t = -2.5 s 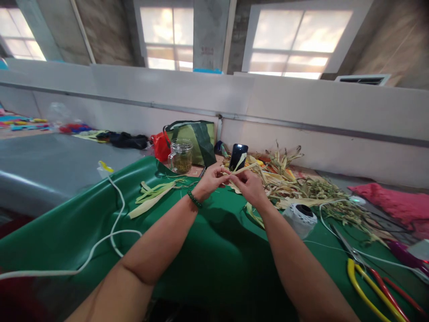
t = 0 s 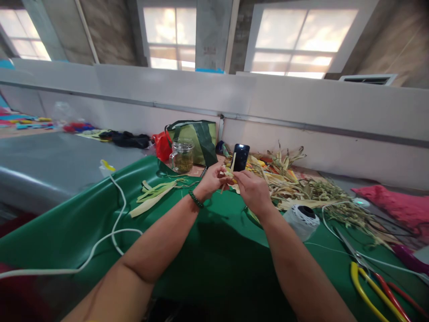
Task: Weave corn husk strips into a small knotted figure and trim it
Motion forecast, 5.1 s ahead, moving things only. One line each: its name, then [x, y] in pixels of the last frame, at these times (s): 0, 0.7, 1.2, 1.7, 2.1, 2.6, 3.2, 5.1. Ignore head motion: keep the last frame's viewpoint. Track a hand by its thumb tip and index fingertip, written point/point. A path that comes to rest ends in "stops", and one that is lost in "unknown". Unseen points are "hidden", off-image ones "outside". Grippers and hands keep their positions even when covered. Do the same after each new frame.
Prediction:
right hand: [235, 177]/[228, 175] [234, 178]/[228, 178] [235, 179]/[229, 177] [234, 180]/[231, 182] [234, 181]/[235, 185] [234, 180]/[229, 182] [233, 181]/[228, 182] [238, 173]/[235, 176]

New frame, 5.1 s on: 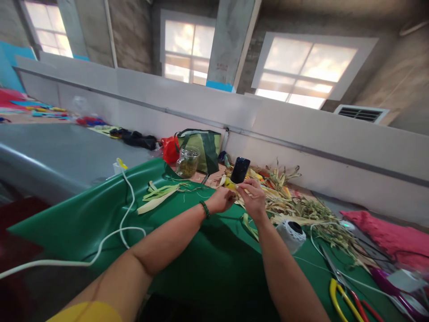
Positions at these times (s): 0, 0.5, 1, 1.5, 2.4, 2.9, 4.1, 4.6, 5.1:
right hand: [239, 185]/[236, 187] [239, 188]/[241, 193] [240, 187]/[242, 196] [230, 190]/[234, 200] [233, 190]/[236, 195] [235, 189]/[237, 197] [236, 190]/[239, 193] stops

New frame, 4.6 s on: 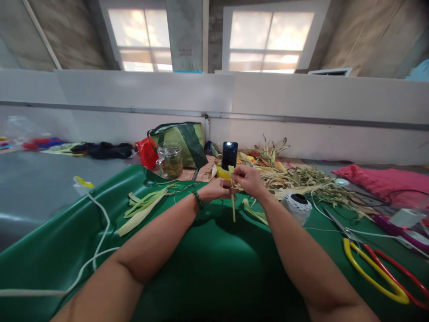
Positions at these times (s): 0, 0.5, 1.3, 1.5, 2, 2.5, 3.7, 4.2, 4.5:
left hand: [242, 193]/[238, 195] [240, 195]/[237, 198] [235, 178]/[234, 184] [231, 176]/[230, 181] [228, 171]/[227, 178] [230, 173]/[226, 176] unknown
right hand: [231, 176]/[234, 178] [230, 176]/[233, 180] [229, 170]/[233, 172] [243, 160]/[245, 164] [231, 180]/[238, 188] [233, 175]/[237, 182] [223, 177]/[227, 185] [236, 172]/[233, 173] [230, 174]/[229, 175]

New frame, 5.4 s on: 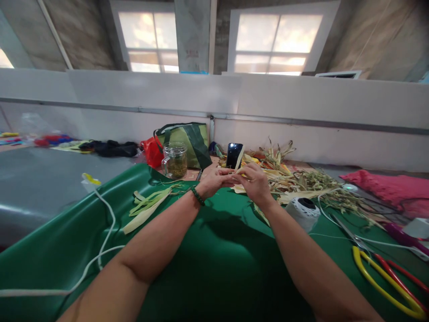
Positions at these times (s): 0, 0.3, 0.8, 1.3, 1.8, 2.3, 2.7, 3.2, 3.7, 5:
woven corn husk figure: [235, 173] [236, 173] [235, 171] [236, 172] [231, 175] [237, 176] [233, 174] [236, 175] [233, 174] [227, 174]
left hand: [238, 178]/[239, 174] [239, 180]/[240, 178] [241, 175]/[236, 175] [240, 177]/[236, 175] [232, 180]/[232, 180] [241, 186]/[235, 189] [233, 178]/[232, 175] [233, 181]/[228, 177] [239, 180]/[229, 176] unknown
right hand: [234, 173]/[234, 178] [236, 171]/[241, 178] [236, 171]/[241, 178] [235, 170]/[240, 178] [236, 178]/[234, 180] [238, 173]/[238, 175] [239, 174]/[239, 175] [245, 175]/[242, 175] [237, 169]/[232, 168] [232, 176]/[227, 178]

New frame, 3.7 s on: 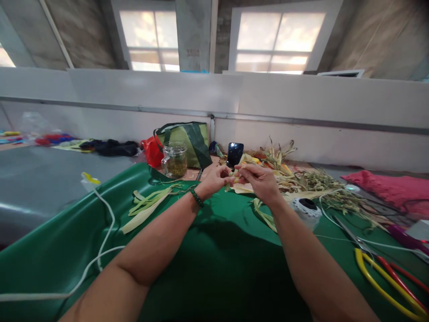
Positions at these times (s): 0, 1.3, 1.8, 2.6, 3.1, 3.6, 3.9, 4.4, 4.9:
right hand: [237, 169]/[233, 168] [233, 176]/[227, 178] [236, 183]/[236, 183] [245, 164]/[245, 173] [228, 180]/[236, 191] [236, 169]/[237, 176] [241, 169]/[242, 177] stops

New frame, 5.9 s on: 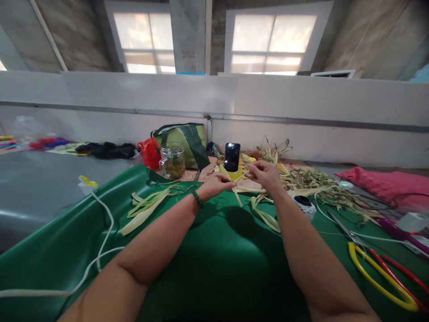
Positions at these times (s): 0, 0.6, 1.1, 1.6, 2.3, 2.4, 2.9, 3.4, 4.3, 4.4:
left hand: [239, 186]/[234, 189] [240, 188]/[232, 190] [231, 171]/[229, 171] [232, 169]/[231, 173] [234, 176]/[231, 175] [233, 177]/[229, 177] [235, 184]/[231, 190] [223, 176]/[226, 176] unknown
right hand: [244, 163]/[247, 169] [230, 173]/[230, 179] [222, 181]/[225, 194] [223, 183]/[225, 196] [231, 177]/[234, 183] [229, 177]/[234, 186] [233, 168]/[233, 177] [220, 175]/[227, 189] [230, 181]/[235, 183] [229, 180]/[236, 183]

